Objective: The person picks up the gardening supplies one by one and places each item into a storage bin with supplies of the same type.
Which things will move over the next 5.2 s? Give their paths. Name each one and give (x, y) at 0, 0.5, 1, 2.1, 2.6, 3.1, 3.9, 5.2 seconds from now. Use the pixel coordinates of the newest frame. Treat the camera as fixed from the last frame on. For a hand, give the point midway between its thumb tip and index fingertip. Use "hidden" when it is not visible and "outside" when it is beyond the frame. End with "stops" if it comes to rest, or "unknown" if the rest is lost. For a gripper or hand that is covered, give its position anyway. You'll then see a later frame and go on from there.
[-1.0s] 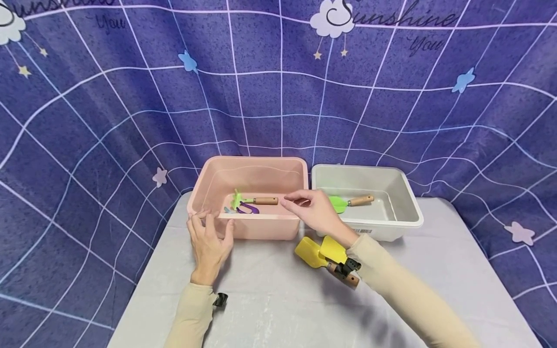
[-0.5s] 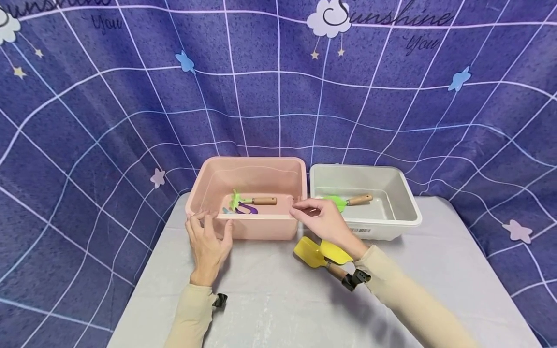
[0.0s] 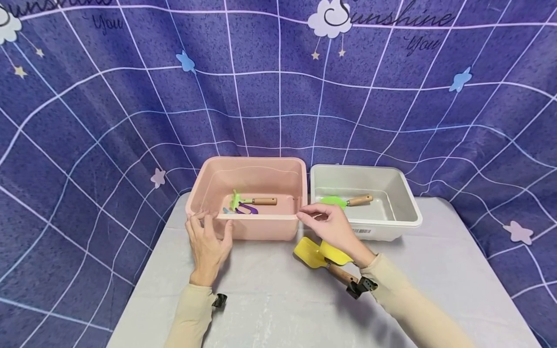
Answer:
left hand: (218, 219) (217, 218) (214, 218) (229, 225) (237, 228) (239, 230) (257, 237) (294, 240)
right hand: (293, 214) (301, 222) (313, 225) (328, 230) (335, 233) (339, 240) (348, 248) (344, 262)

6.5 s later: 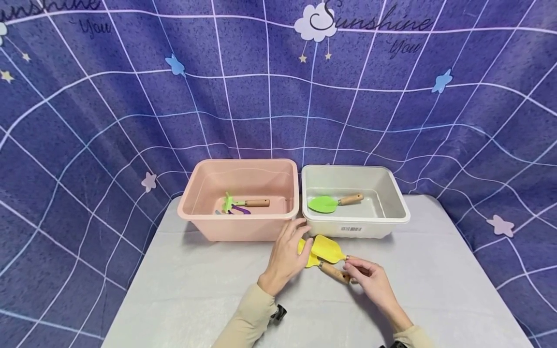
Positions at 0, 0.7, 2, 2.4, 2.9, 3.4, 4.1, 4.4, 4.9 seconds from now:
yellow trowel with wooden handle: (317, 262) (317, 262) (317, 262) (317, 262) (318, 264) (320, 263) (322, 264) (324, 266) (329, 269)
left hand: (305, 233) (308, 227) (314, 218) stops
right hand: (339, 263) (340, 268) (337, 273) (335, 275) (333, 275) (336, 272) (339, 271) (341, 271) (346, 271)

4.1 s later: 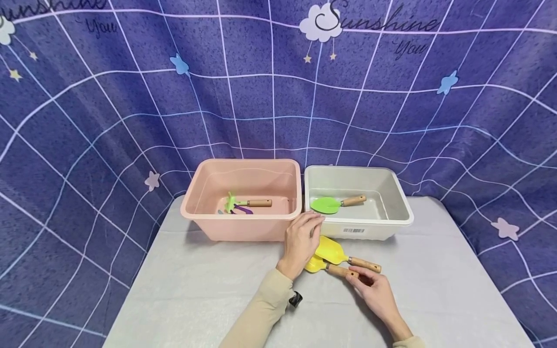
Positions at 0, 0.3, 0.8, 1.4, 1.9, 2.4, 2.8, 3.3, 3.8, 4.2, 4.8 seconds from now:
yellow trowel with wooden handle: (325, 265) (326, 267) (331, 271) (336, 273) (339, 270) (342, 267) (344, 266) (346, 263) (347, 259) (348, 257) (349, 252)
right hand: (342, 272) (343, 273) (349, 273) (355, 276) (358, 272) (363, 270) (365, 270) (367, 268) (370, 264) (371, 260) (371, 255)

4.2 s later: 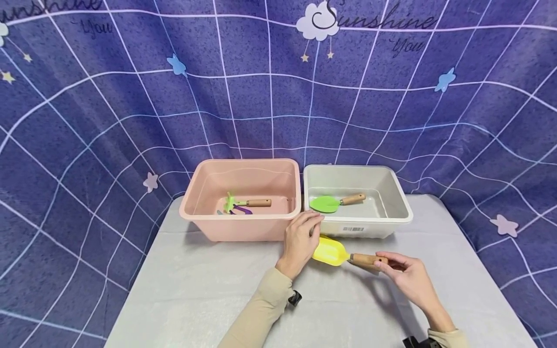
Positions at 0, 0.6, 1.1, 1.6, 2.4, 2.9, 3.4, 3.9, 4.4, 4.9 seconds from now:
yellow trowel with wooden handle: (347, 256) (348, 251) (350, 251) (352, 250) (358, 249) (363, 246) (369, 241) (370, 239) (371, 236) (371, 232)
right hand: (370, 259) (370, 254) (373, 252) (375, 251) (382, 249) (388, 246) (395, 243) (395, 240) (398, 238) (399, 234)

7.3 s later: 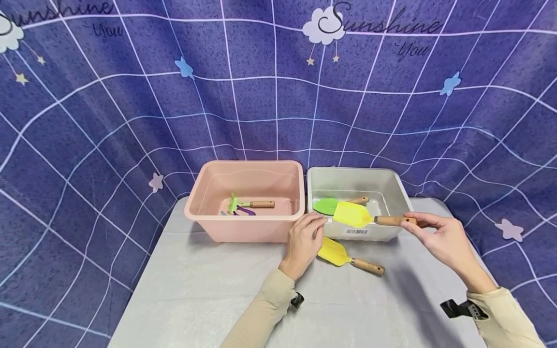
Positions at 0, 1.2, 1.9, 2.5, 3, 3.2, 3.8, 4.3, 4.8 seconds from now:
yellow trowel with wooden handle: (372, 218) (364, 212) (360, 209) (358, 208) (352, 209) (351, 209) (350, 211) (349, 217) (349, 217)
right hand: (398, 220) (387, 210) (381, 207) (377, 206) (368, 205) stops

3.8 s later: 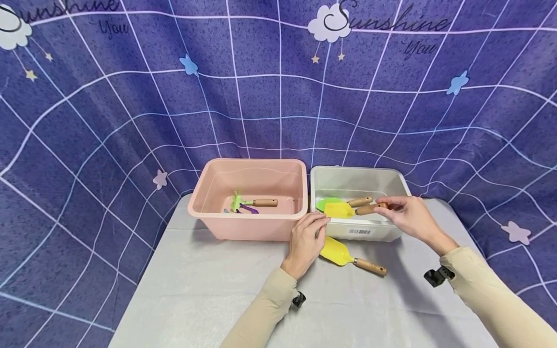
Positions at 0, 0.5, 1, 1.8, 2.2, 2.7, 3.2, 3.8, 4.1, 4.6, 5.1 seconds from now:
right hand: (370, 207) (373, 208) (372, 209) (371, 212) (371, 215) (372, 219) (372, 225) (369, 233) (367, 238) (364, 245) (364, 248)

